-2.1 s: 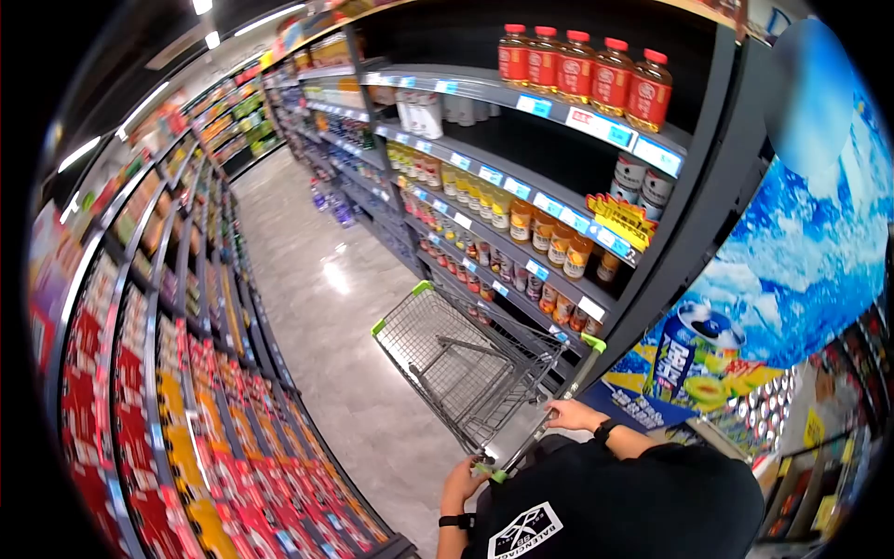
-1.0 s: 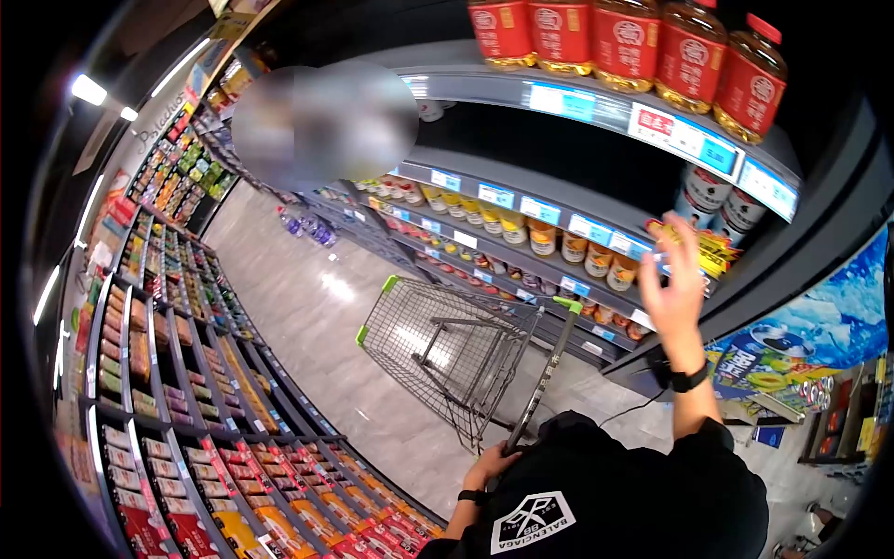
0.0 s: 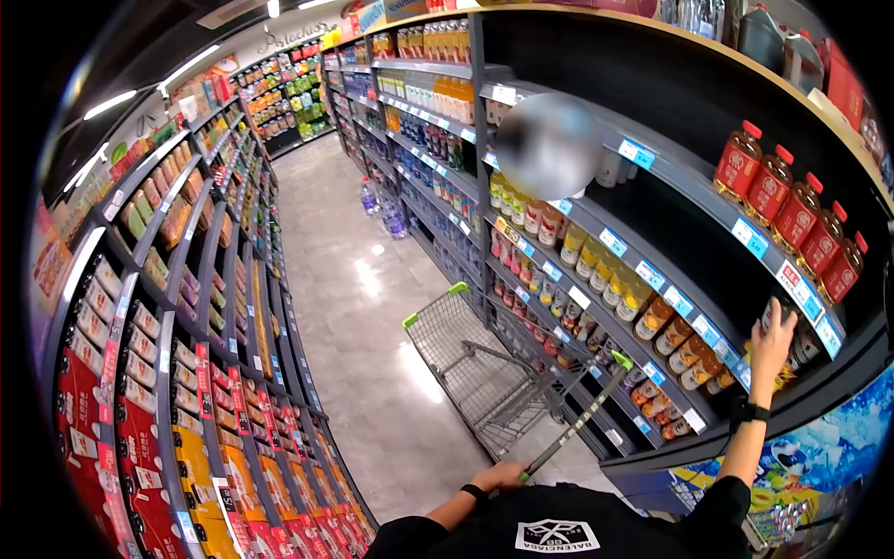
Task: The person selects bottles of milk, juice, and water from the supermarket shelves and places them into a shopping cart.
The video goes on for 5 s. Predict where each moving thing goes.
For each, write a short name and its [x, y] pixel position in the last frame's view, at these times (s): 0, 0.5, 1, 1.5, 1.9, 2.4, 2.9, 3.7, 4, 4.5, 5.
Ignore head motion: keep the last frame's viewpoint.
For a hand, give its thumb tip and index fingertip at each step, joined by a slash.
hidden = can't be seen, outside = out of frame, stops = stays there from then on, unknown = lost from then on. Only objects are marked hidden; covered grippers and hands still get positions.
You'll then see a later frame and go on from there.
blue and white bottle with black cap: [773, 324] [666, 366] [532, 440] [518, 463] [520, 418] [494, 401] [492, 397] [510, 394] [500, 413] [490, 394] [530, 383]
left hand: [529, 485]/[531, 464] [523, 464]/[523, 442] [532, 466]/[530, 438] [509, 490]/[510, 460] [490, 478]/[486, 455] [470, 507]/[453, 500] [467, 513]/[454, 510] [397, 440]/[398, 429] [353, 414]/[354, 403] [356, 399]/[359, 388] [373, 378]/[374, 376]
right hand: [766, 319]/[777, 295] [653, 373]/[670, 360] [546, 423]/[565, 383] [534, 431]/[541, 437] [533, 400]/[542, 402] [491, 398]/[500, 396] [498, 391]/[505, 391] [508, 390]/[519, 390] [509, 404]/[519, 408] [501, 386]/[511, 393] [535, 376]/[542, 382]

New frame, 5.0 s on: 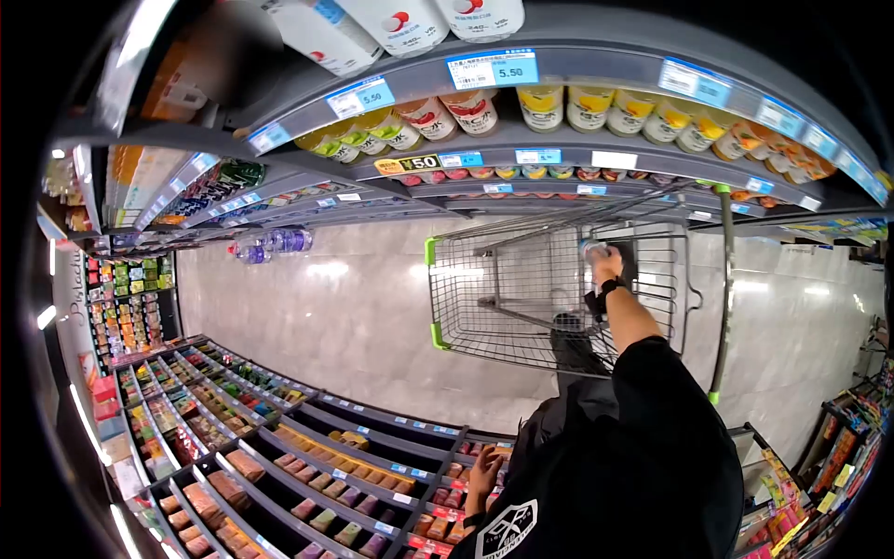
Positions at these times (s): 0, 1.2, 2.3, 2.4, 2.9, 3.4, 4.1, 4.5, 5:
blue and white bottle with black cap: [596, 256] hidden hidden hidden hidden hidden [588, 235] stops
white and red bottle with black cap: [319, 31] [319, 31] [292, 21] [287, 23] [345, 241] [503, 338] [593, 261] stops
white and red bottle with black cap: [398, 21] [398, 21] [398, 21] [398, 21] [398, 21] [398, 21] [398, 21] [398, 21] outside
left hand: [501, 454]/[495, 444] [387, 287]/[381, 256] [326, 14]/[270, 10] [321, 11]/[257, 11] [401, 195]/[291, 207] [509, 359]/[511, 323] [456, 379]/[454, 375] [464, 310]/[462, 294] outside
right hand: [596, 247]/[606, 243] [571, 357]/[582, 344] [568, 378]/[581, 358] [565, 369]/[576, 349] [545, 358]/[577, 322] [519, 336]/[526, 325] [596, 260]/[607, 253] [590, 294]/[587, 293] [599, 367]/[602, 358]

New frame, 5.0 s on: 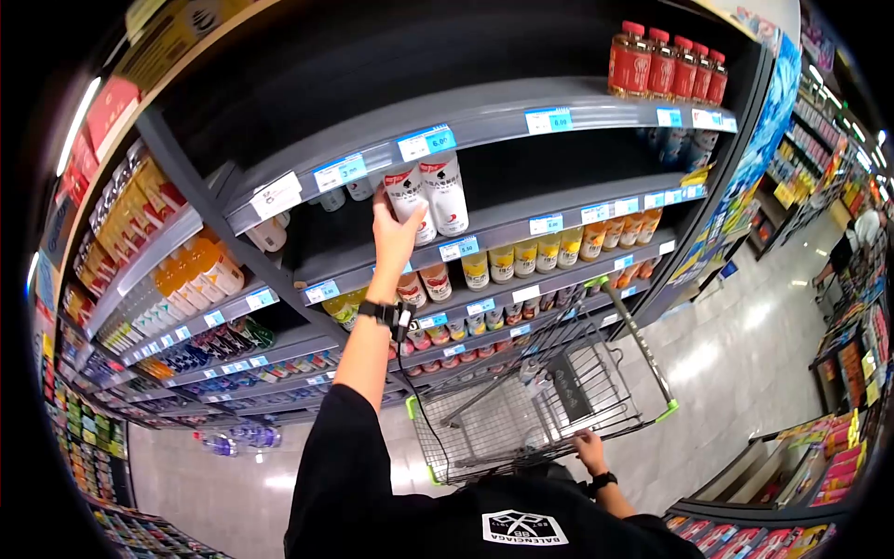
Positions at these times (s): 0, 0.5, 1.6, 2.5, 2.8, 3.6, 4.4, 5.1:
white and red bottle with black cap: [409, 204] [405, 256] [540, 399] stops
white and red bottle with black cap: [446, 193] [446, 193] [446, 193] [397, 219] [466, 275] [509, 480] [552, 403] [540, 418]
left hand: [425, 201]/[394, 179] [417, 255]/[380, 237] [436, 213]/[402, 192] [427, 229]/[410, 208] [466, 248]/[449, 235] [504, 493]/[500, 464] [487, 521]/[479, 518] [493, 537]/[486, 532]
right hand: [574, 435]/[574, 430] [581, 441]/[584, 435] [549, 403]/[558, 399] [549, 405]/[551, 410] [569, 420]/[571, 411] [517, 467]/[528, 464] [548, 405]/[556, 399] [577, 424]/[575, 421]

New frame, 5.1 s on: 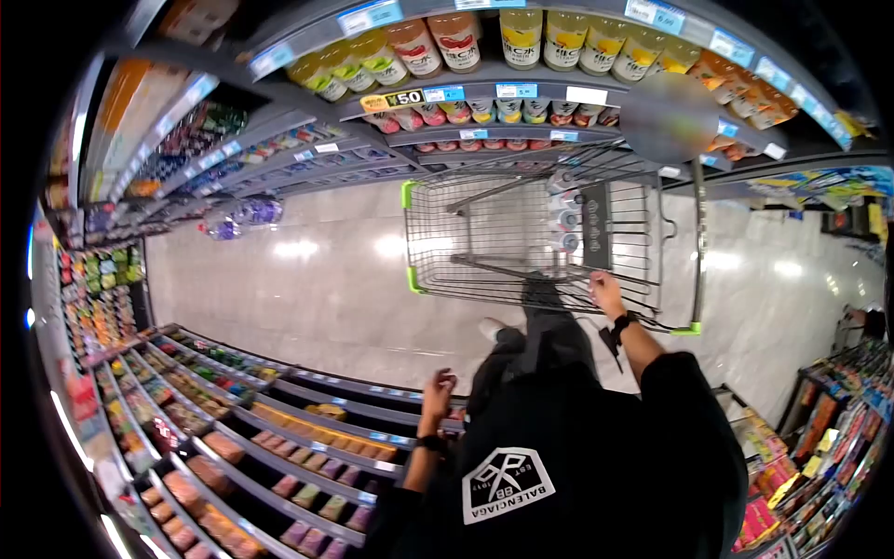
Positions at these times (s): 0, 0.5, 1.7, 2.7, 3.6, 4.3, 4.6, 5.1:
wire shopping cart with green corners: [542, 235] [542, 235] [521, 217] [423, 216] [381, 213] [345, 220] stops
left hand: [453, 376]/[449, 365] [433, 387]/[429, 377] [470, 397]/[462, 389] [369, 419]/[361, 411] [272, 320]/[268, 307] [147, 190]/[137, 172] [97, 135]/[95, 111] [99, 151]/[91, 138]
right hand: [590, 278]/[588, 271] [680, 406]/[682, 398] [652, 289]/[668, 254] [512, 272]/[531, 247] [456, 283]/[474, 257] [327, 233]/[339, 210] [153, 182]/[148, 157] [113, 87]/[124, 57]

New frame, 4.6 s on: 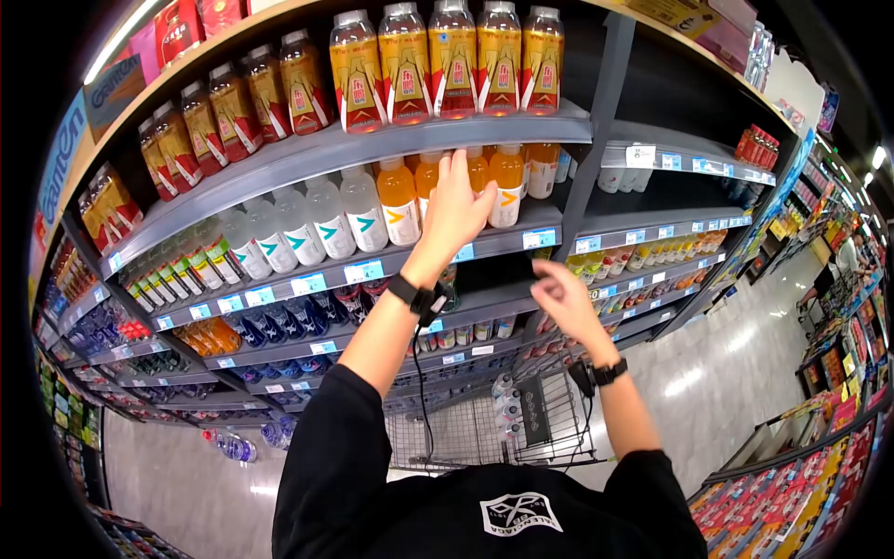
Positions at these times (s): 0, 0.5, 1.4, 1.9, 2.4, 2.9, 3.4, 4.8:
wire shopping cart with green corners: [496, 416] [496, 416] [496, 416] [496, 416] [496, 416] [520, 401] [524, 404] [503, 411]
orange drink bottle with white label: [474, 184] [475, 195] [439, 483] [456, 501] [476, 498] [484, 422] [483, 389] [493, 385]
orange drink bottle with white label: [506, 186] [505, 188] [535, 397] [516, 448] stops
left hand: [493, 181]/[466, 151] [498, 201]/[480, 175] [450, 484]/[446, 469] [459, 514]/[452, 500] [483, 507]/[475, 495] [489, 422]/[485, 412] [493, 387]/[485, 381] [475, 242]/[461, 214]
right hand: [535, 289]/[536, 261] [505, 158]/[518, 146] [537, 386]/[545, 381] [514, 444]/[527, 446] [540, 381]/[542, 376] [596, 345]/[598, 343] [596, 345]/[602, 345] [593, 344]/[599, 338]

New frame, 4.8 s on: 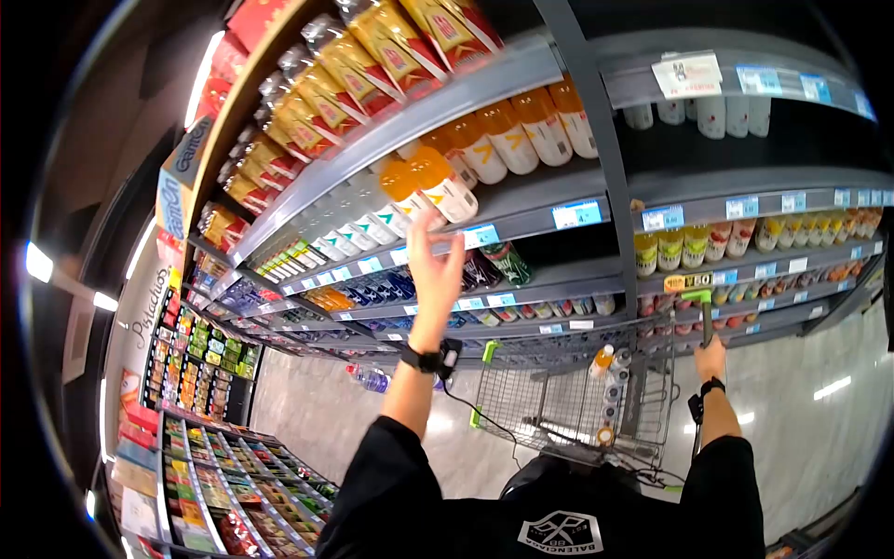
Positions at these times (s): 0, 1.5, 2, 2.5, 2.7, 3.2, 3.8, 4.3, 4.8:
wire shopping cart with green corners: [594, 394] [603, 400] [603, 400] [603, 400] [603, 400] [603, 400] [603, 400] [605, 426] [584, 436]
orange drink bottle with white label: [441, 182] [548, 450] [566, 411] [592, 382] [597, 386] [592, 386] [592, 386] [581, 382] [587, 377]
left hand: [461, 233]/[436, 207] [554, 421]/[554, 400] [490, 441]/[488, 427] [441, 431]/[446, 426] [416, 457]/[421, 454] [461, 413]/[465, 407] [481, 396]/[484, 385] [486, 377]/[483, 380] [477, 378]/[474, 382]
right hand: [699, 343]/[709, 336] [573, 440]/[557, 435] [560, 413]/[576, 403] [580, 371]/[601, 368] [593, 376]/[609, 372] [576, 403]/[579, 402] [599, 406]/[606, 405] [586, 384]/[596, 379] [582, 370]/[599, 376]

